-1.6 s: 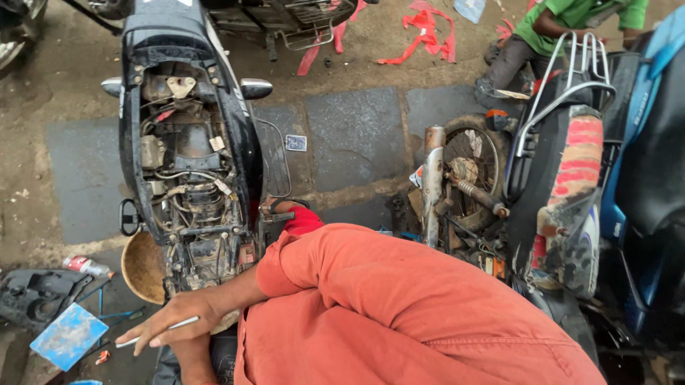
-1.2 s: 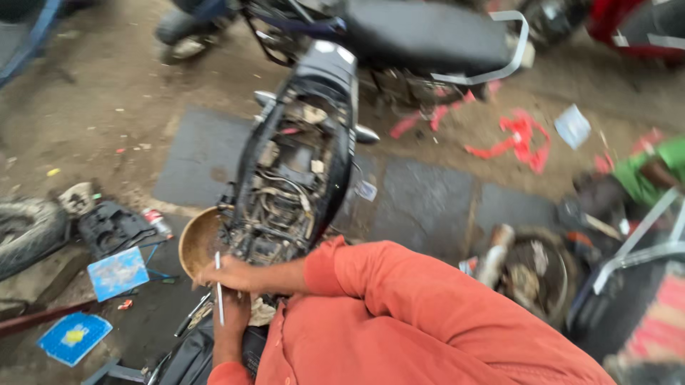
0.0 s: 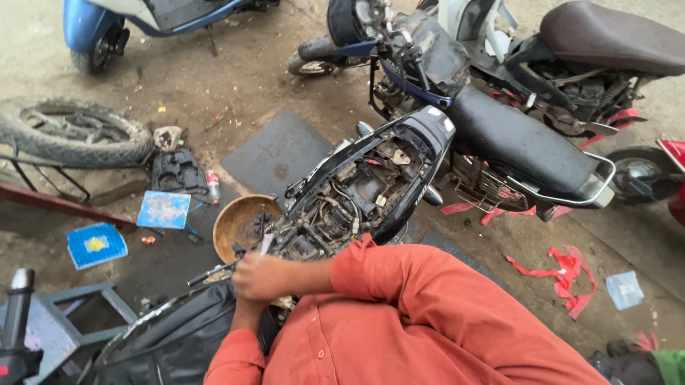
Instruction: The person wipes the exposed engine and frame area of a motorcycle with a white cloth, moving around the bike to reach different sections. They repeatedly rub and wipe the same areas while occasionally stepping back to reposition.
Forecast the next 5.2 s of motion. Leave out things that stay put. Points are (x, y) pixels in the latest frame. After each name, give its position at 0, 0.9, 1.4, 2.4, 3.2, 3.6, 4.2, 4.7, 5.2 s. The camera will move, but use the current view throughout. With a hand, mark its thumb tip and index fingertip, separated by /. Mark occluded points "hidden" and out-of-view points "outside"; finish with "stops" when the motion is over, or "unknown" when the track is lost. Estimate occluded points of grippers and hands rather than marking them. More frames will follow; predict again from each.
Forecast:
metal T-handle socket wrench: (264, 248) (275, 265) (267, 277) (234, 297) (208, 341) stops
white cloth: hidden hidden hidden (266, 297) (252, 349) stops
left hand: (278, 262)/(275, 255) (287, 275)/(284, 269) (286, 283)/(283, 271) (250, 285)/(256, 285) (209, 335)/(227, 338) stops
right hand: (251, 290)/(246, 284) (276, 324)/(280, 309) (276, 301)/(282, 292) (272, 248)/(264, 240) (279, 275)/(270, 274) (280, 281)/(274, 279) (275, 279)/(277, 271) (276, 277)/(271, 273) (275, 278)/(267, 270)

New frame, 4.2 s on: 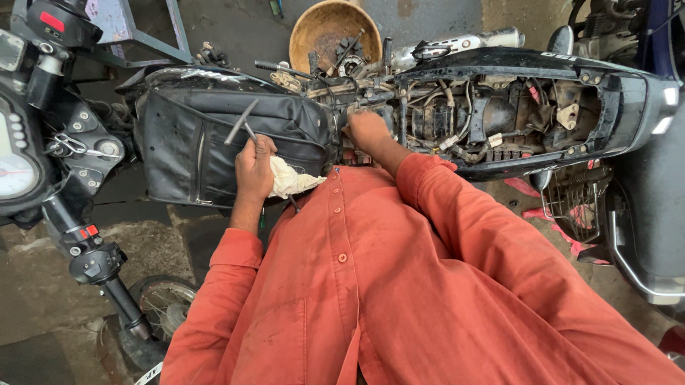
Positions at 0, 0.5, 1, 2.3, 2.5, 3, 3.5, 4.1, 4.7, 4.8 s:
metal T-handle socket wrench: (256, 141) (255, 141) (255, 140) (255, 137) (255, 136) (252, 139) (258, 140) (260, 141) (404, 104) (421, 103)
white cloth: (289, 180) (288, 180) (290, 179) (291, 177) (291, 177) (290, 179) (293, 180) (294, 180) (342, 174) (340, 187)
round metal mounting washer: hidden hidden hidden hidden hidden (466, 100) (508, 113) stops
left hand: (261, 138)/(272, 149) (261, 137)/(271, 148) (262, 137)/(271, 148) (264, 137)/(273, 146) (264, 136)/(273, 145) (264, 138)/(271, 148) (270, 136)/(273, 148) (271, 137)/(274, 149) (364, 144)/(354, 145) (361, 160)/(352, 161)
right hand: (341, 129)/(347, 122) (344, 128)/(342, 121) (344, 129)/(341, 114) (346, 132)/(343, 112) (337, 129)/(344, 109) (443, 101)/(465, 93) (494, 110)/(515, 96) (437, 122)/(446, 107) (400, 130)/(400, 138) (424, 128)/(428, 137)

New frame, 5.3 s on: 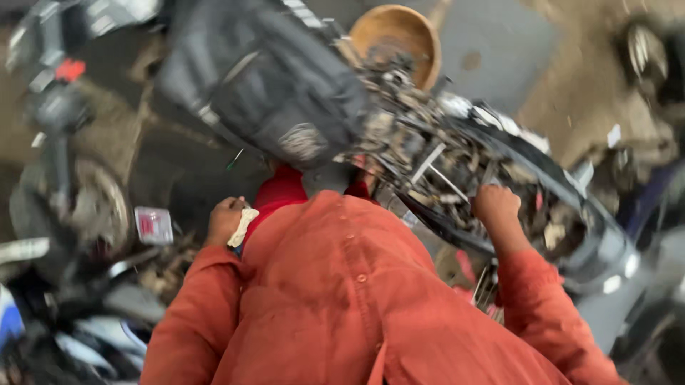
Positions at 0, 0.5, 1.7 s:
white cloth: (243, 226) hidden outside
left hand: (249, 193)/(249, 201) (181, 218)/(177, 207) outside
right hand: (468, 197)/(478, 194) (149, 115)/(148, 111) (20, 79)/(12, 22)

